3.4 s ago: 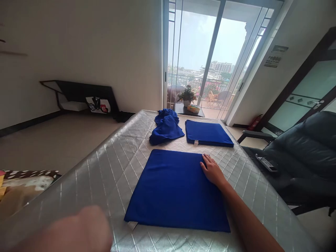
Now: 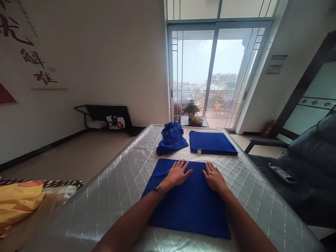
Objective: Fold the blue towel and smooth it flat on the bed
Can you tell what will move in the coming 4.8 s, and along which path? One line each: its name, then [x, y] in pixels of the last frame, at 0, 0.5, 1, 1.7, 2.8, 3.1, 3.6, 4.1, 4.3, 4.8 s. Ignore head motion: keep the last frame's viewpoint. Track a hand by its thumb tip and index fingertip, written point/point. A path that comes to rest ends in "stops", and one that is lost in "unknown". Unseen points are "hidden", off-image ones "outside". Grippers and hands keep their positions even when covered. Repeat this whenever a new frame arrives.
left hand: [191, 170]/[188, 162] [168, 165]/[163, 158] [175, 170]/[173, 162] unknown
right hand: [203, 171]/[206, 163] [204, 171]/[206, 163] [205, 172]/[207, 164] [203, 173]/[207, 166] [205, 173]/[206, 165] [205, 172]/[206, 164] [206, 172]/[209, 165] [203, 174]/[206, 166] [205, 178]/[206, 167] [205, 174]/[207, 167]

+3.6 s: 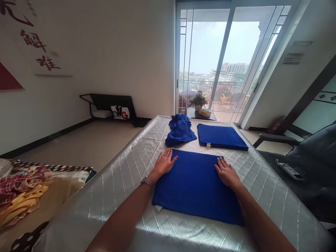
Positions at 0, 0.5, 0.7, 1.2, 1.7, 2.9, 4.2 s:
left hand: [177, 157]/[172, 150] [205, 168]/[201, 158] [224, 172]/[221, 162] [181, 167]/[175, 158] [175, 168]/[169, 160] [173, 170]/[169, 163] [214, 209]/[209, 187]
right hand: [216, 166]/[218, 159] [213, 168]/[216, 160] [216, 171]/[216, 161] [215, 168]/[217, 160] [216, 168]/[217, 160] [222, 190]/[223, 179] [226, 208]/[223, 191]

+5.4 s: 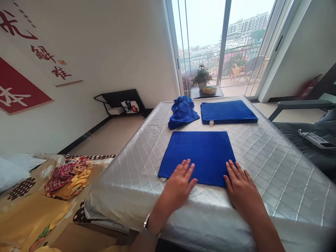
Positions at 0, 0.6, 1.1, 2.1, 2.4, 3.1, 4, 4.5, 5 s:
left hand: [196, 181]/[194, 165] [199, 185]/[198, 165] [171, 175]/[167, 161] [162, 177]/[165, 177] [163, 176]/[165, 177] [207, 174]/[206, 163] [196, 152]/[192, 142] [179, 144]/[175, 137] [178, 145]/[174, 138]
right hand: [226, 177]/[226, 164] [228, 177]/[227, 165] [229, 176]/[228, 165] [226, 176]/[231, 172] [228, 170]/[230, 172] [217, 151]/[223, 143] [220, 151]/[222, 143] [220, 146]/[222, 142] [218, 138]/[222, 132]

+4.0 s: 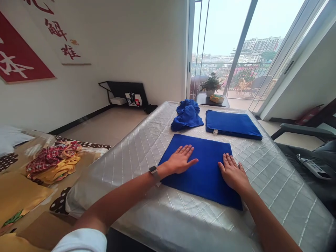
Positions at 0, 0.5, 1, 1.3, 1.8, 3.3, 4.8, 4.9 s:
left hand: [197, 160]/[194, 148] [180, 148]/[176, 140] [179, 149]/[175, 141] [179, 147]/[176, 140] [232, 157]/[230, 147] unknown
right hand: [220, 163]/[224, 155] [221, 158]/[223, 154] [220, 149]/[225, 144] [221, 149]/[224, 143] [220, 152]/[220, 143] [221, 149]/[224, 144] stops

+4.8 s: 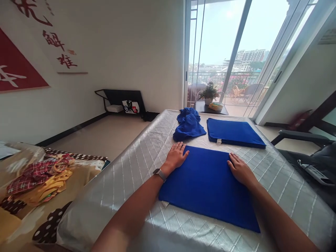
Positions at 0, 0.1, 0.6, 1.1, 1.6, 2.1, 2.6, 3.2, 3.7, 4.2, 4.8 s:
left hand: [189, 152]/[185, 145] [189, 153]/[186, 146] [188, 153]/[186, 146] [186, 155]/[186, 146] [188, 153]/[186, 147] [187, 153]/[185, 147] [188, 153]/[185, 147] [189, 153]/[186, 146] [189, 153]/[186, 146] [189, 153]/[186, 146] [181, 148]/[178, 143]
right hand: [228, 162]/[229, 155] [228, 162]/[229, 155] [228, 165]/[229, 156] [229, 170]/[230, 156] [229, 163]/[229, 156] stops

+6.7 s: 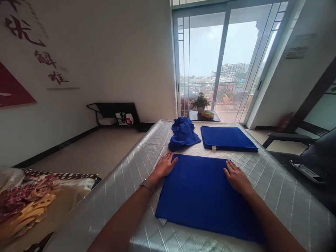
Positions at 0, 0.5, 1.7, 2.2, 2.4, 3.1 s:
blue square towel: [203, 191] [202, 190] [197, 187] hidden hidden [175, 202]
left hand: [176, 158]/[173, 152] [172, 156]/[174, 153] [172, 147]/[171, 145] [130, 136]/[128, 136] [69, 139]/[69, 143] [155, 158]/[158, 158]
right hand: [224, 169]/[226, 161] [229, 164]/[229, 159] [238, 158]/[237, 155] unknown

